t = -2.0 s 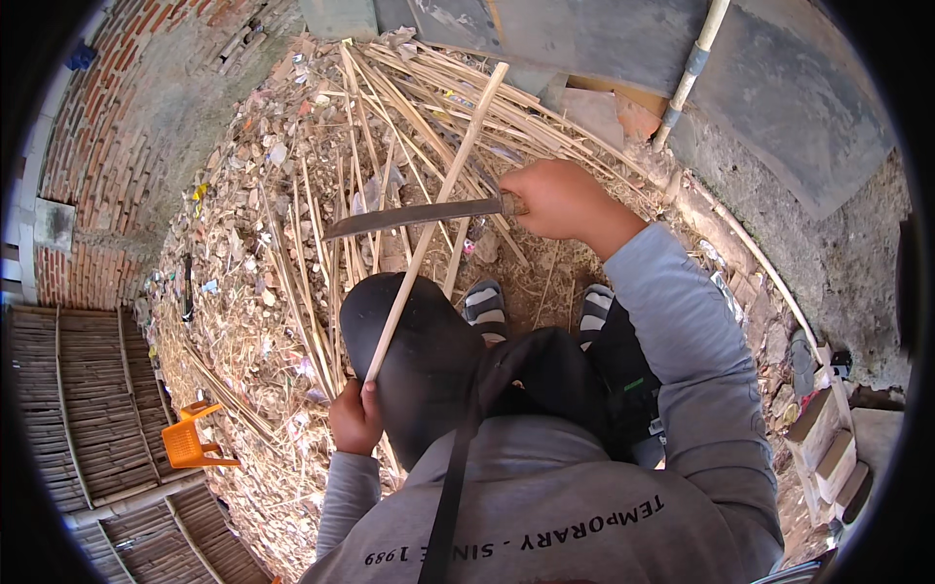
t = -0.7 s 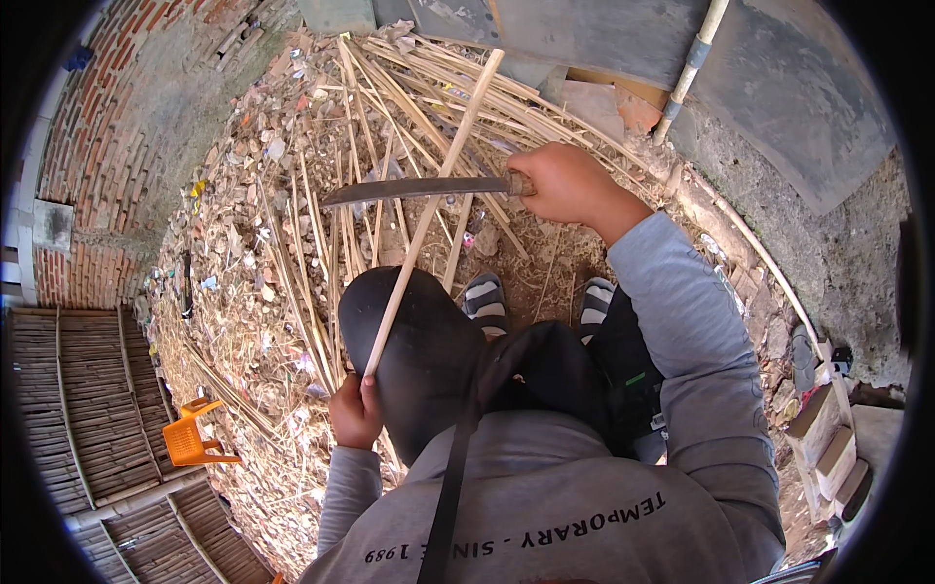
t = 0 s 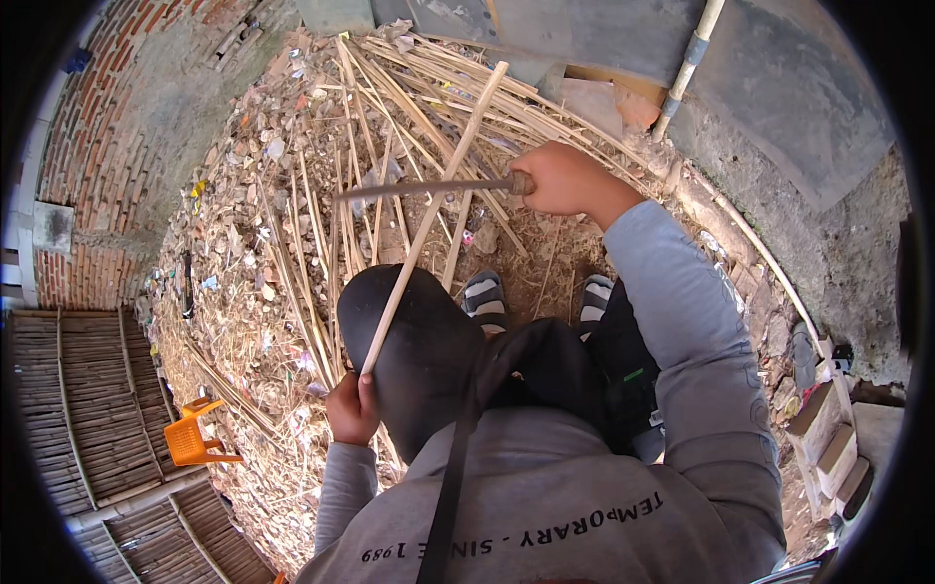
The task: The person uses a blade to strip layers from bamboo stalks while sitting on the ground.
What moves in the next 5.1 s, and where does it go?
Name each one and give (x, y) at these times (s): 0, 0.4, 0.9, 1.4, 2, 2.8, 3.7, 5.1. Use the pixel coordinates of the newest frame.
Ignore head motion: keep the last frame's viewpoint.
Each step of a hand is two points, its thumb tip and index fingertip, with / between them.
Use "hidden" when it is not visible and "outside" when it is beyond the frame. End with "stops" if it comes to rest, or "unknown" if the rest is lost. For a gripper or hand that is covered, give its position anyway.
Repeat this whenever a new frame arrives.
long machete with wooden handle: (435, 185) (432, 187) (441, 175) (432, 209) (433, 196) (443, 130) (429, 204) (443, 145)
thin bamboo strip: (430, 216) (431, 218) (436, 218) (432, 215) (428, 211) (414, 201) (411, 200) (422, 216)
right hand: (526, 202)/(525, 188) (529, 202)/(523, 183) (538, 192)/(530, 172) (533, 204)/(524, 194) (530, 213)/(521, 191) (523, 173)/(532, 153) (525, 207)/(517, 189) (524, 180)/(531, 160)

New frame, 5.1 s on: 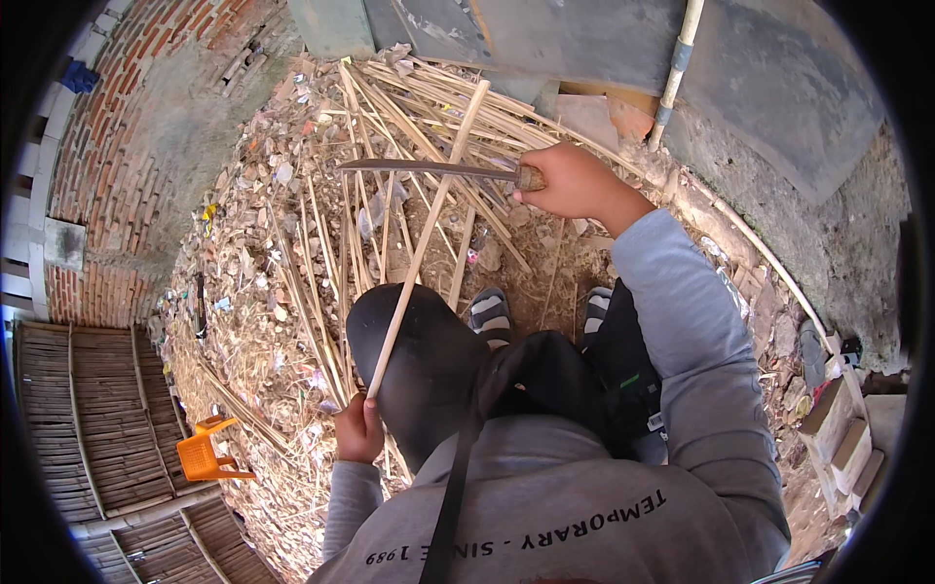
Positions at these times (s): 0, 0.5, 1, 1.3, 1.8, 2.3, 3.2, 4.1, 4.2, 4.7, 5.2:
long machete with wooden handle: (440, 168) (441, 185) (451, 163) (426, 246) (442, 227) (438, 213) (425, 247) (432, 207) (422, 257) (429, 225) (428, 229)
thin bamboo strip: (425, 237) (422, 238) (440, 243) (440, 248) (439, 249) (434, 247) (439, 248) (439, 242) (439, 248) stops
right hand: (518, 198)/(524, 177) (529, 208)/(523, 191) (528, 211)/(531, 195) (510, 237)/(509, 217) (515, 240)/(514, 225) (520, 231)/(517, 220) (519, 235)/(511, 225) (522, 227)/(518, 212) (511, 255)/(508, 242) (514, 241)/(510, 224) (519, 232)/(514, 223)

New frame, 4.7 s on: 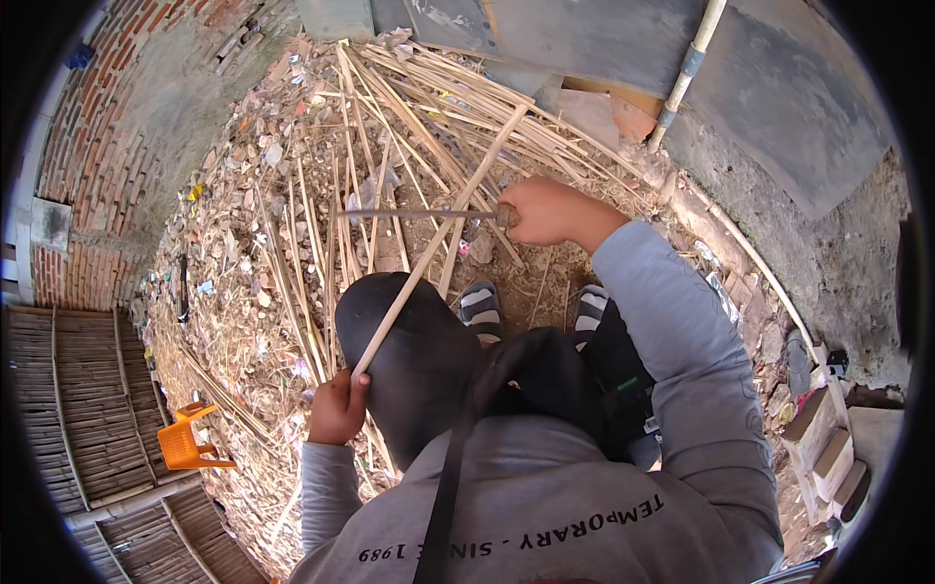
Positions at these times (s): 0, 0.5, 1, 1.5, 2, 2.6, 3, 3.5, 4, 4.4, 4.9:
long machete with wooden handle: (427, 213) (424, 217) (411, 217) (414, 216) (413, 236) (408, 256) (406, 260) (403, 264) (414, 204) (448, 142) (449, 159)
thin bamboo strip: (437, 239) (437, 242) (417, 221) (425, 226) (438, 236) (422, 228) (422, 226) (420, 226) (422, 223) (430, 229) (426, 236)
right hand: (514, 235)/(510, 217) (519, 225)/(514, 216) (500, 240)/(498, 223) (511, 224)/(504, 214) (504, 239)/(502, 226) (505, 238)/(501, 228) (498, 250)/(489, 232) (498, 254)/(493, 239) (506, 225)/(504, 206) (520, 193)/(528, 177) (516, 205)/(520, 191)

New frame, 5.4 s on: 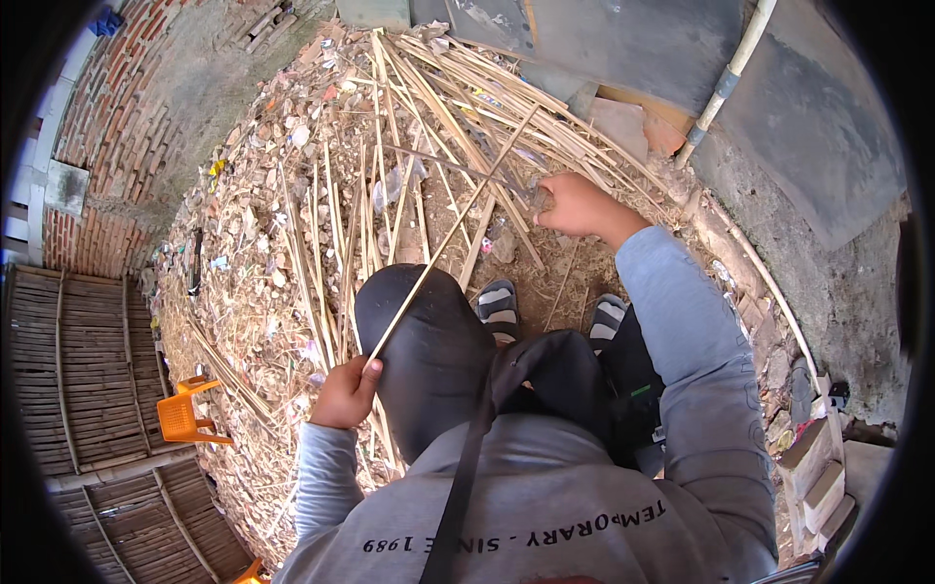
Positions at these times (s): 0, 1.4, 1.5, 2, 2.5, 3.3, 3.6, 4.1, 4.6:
long machete with wooden handle: (465, 169) (472, 171) (466, 177) (437, 222) (429, 249) (475, 170) (448, 217) (482, 184) (487, 170)
right hand: (541, 216)/(538, 195) (541, 210)/(542, 192) (540, 218)/(539, 196) (530, 246)/(525, 228) (523, 254)/(517, 233) (545, 221)/(547, 201) (536, 238)/(534, 222) (553, 217)/(547, 207) (554, 208)/(551, 195)

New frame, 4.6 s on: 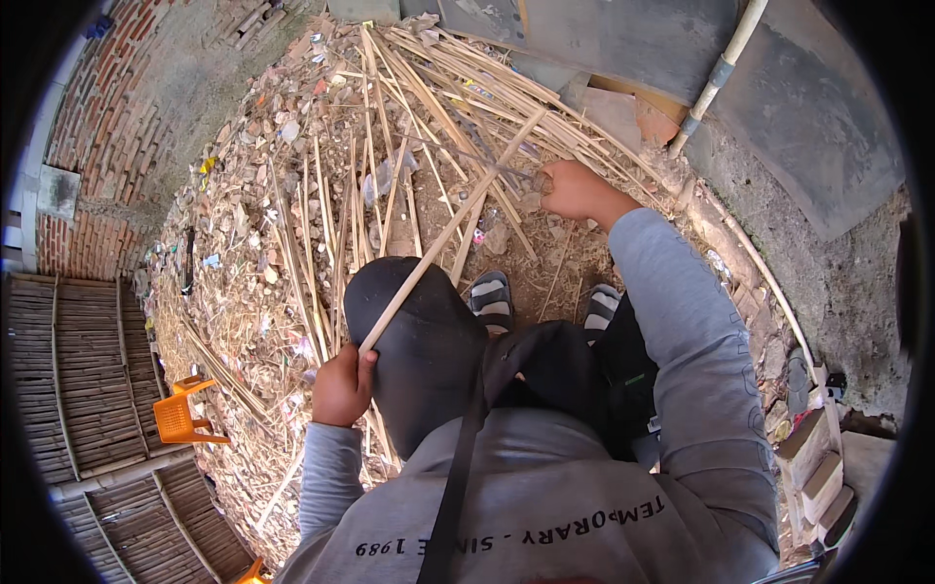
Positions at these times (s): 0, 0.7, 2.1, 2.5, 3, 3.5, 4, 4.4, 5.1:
long machete with wooden handle: (475, 161) (427, 208) (441, 171) (449, 153) (451, 142) (452, 150) (437, 219) (436, 198) (506, 122)
thin bamboo strip: (450, 229) (450, 215) (437, 207) (436, 208) (437, 202) (437, 206) (458, 237) (455, 236) (450, 234)
left hand: (372, 349)/(355, 366) (369, 352)/(354, 369) (367, 347)/(355, 366) (367, 349)/(354, 366) (368, 348)/(356, 365) (370, 350)/(355, 368) (376, 373)/(359, 391) (373, 368)/(359, 388) (367, 358)/(357, 377)
right hand: (543, 199)/(540, 185) (522, 217)/(518, 203) (532, 204)/(529, 193) (534, 197)/(531, 188) (533, 188)/(536, 176) (540, 191)/(532, 181) (537, 222)/(533, 207) (532, 216)/(526, 207) (558, 174)/(554, 159)

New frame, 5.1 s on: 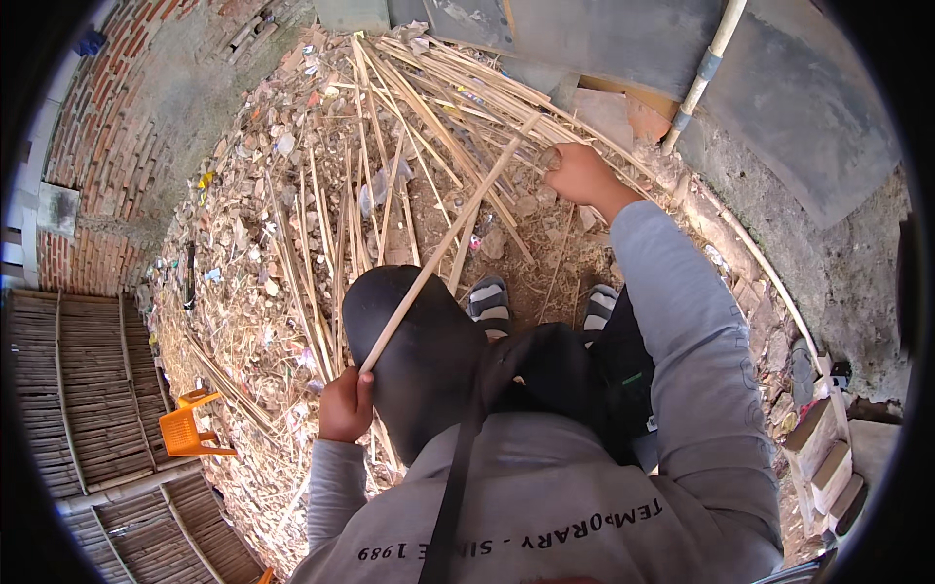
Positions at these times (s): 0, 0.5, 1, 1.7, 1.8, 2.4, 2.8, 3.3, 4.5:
long machete with wooden handle: (497, 128) (452, 155) (424, 221) (442, 163) (419, 229) (427, 210) (422, 253) (442, 203) (424, 226)
thin bamboo strip: (446, 242) (438, 232) (448, 236) (447, 240) (444, 240) (435, 229) (450, 241) (451, 238) (432, 212)
left hand: (368, 368)/(359, 387) (365, 375)/(362, 395) (363, 387)/(362, 397) (372, 383)/(364, 403) (371, 385)/(364, 407) (369, 379)/(365, 398) stops
right hand: (550, 178)/(546, 164) (534, 198)/(533, 183) (521, 218)/(513, 201) (523, 205)/(525, 190) (511, 230)/(511, 211) (519, 224)/(522, 211) (521, 241)/(520, 229) (539, 216)/(537, 199) (527, 219)/(521, 205)

